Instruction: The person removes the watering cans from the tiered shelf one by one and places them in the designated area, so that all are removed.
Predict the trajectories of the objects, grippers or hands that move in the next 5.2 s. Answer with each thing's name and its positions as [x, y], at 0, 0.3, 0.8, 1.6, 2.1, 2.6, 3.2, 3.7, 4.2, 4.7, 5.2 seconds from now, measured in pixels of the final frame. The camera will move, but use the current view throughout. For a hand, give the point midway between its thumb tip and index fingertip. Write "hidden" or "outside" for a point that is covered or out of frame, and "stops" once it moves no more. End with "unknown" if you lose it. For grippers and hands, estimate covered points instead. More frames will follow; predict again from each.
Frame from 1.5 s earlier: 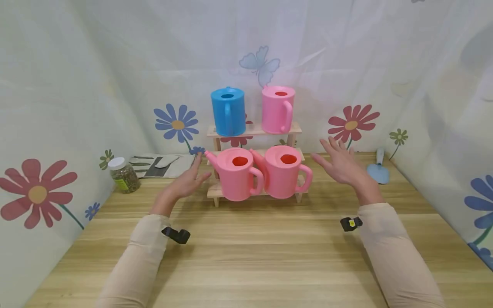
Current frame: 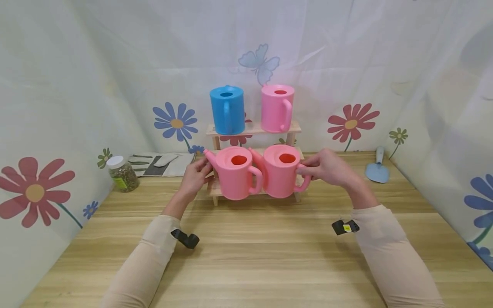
coral pink watering can: [281, 171] [285, 174] [302, 167] [342, 155] [324, 155] [315, 160] [313, 158] [309, 155] stops
right hand: [290, 172] [295, 168] [316, 158] [352, 147] [332, 149] [320, 154] [315, 154] [313, 154] [316, 148] [281, 151] [249, 169]

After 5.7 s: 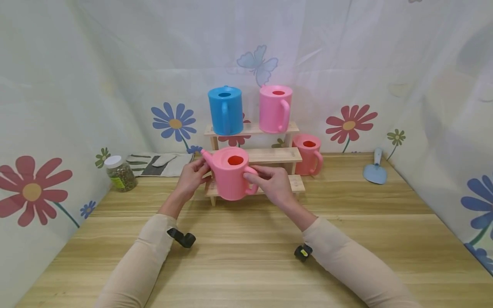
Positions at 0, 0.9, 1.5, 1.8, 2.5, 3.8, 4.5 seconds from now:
coral pink watering can: [231, 174] [234, 176] [263, 158] [282, 151] [343, 138] [338, 157] [333, 157]
right hand: [243, 170] [247, 169] [277, 151] [298, 143] [361, 135] [343, 152] [337, 154]

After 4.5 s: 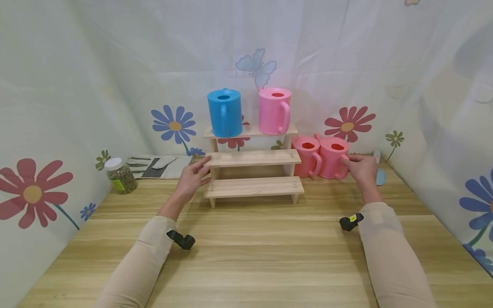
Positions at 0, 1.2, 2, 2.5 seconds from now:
right hand: [336, 155] [324, 131] [286, 111] [276, 105]

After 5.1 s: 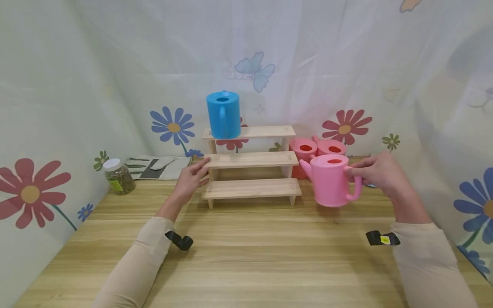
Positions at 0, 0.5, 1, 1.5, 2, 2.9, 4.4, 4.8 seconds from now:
light pink watering can: [330, 181] [326, 186] [323, 188] [319, 185] [316, 183] [314, 180] [312, 175] [312, 175]
right hand: [338, 169] [333, 176] [331, 187] [326, 190] [323, 189] [321, 183] [305, 156] [275, 150]

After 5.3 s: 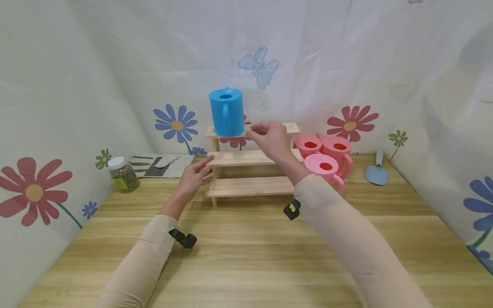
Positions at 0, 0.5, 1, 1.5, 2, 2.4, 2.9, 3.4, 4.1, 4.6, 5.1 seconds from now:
blue watering can: [227, 113] [227, 113] [227, 112] [227, 112] [230, 113] [256, 124] [296, 134] [333, 145] [376, 156] [382, 176] [363, 183]
right hand: [243, 130] [218, 120] [224, 111] [228, 109] [235, 112] [262, 124] [311, 133] [349, 145] [395, 153] [398, 167] [375, 174]

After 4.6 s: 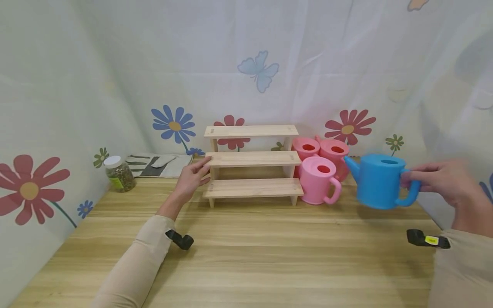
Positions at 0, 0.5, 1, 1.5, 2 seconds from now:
blue watering can: [379, 181] [360, 188] [353, 186] stops
right hand: [395, 173] [372, 179] [363, 183] [360, 187] [368, 179]

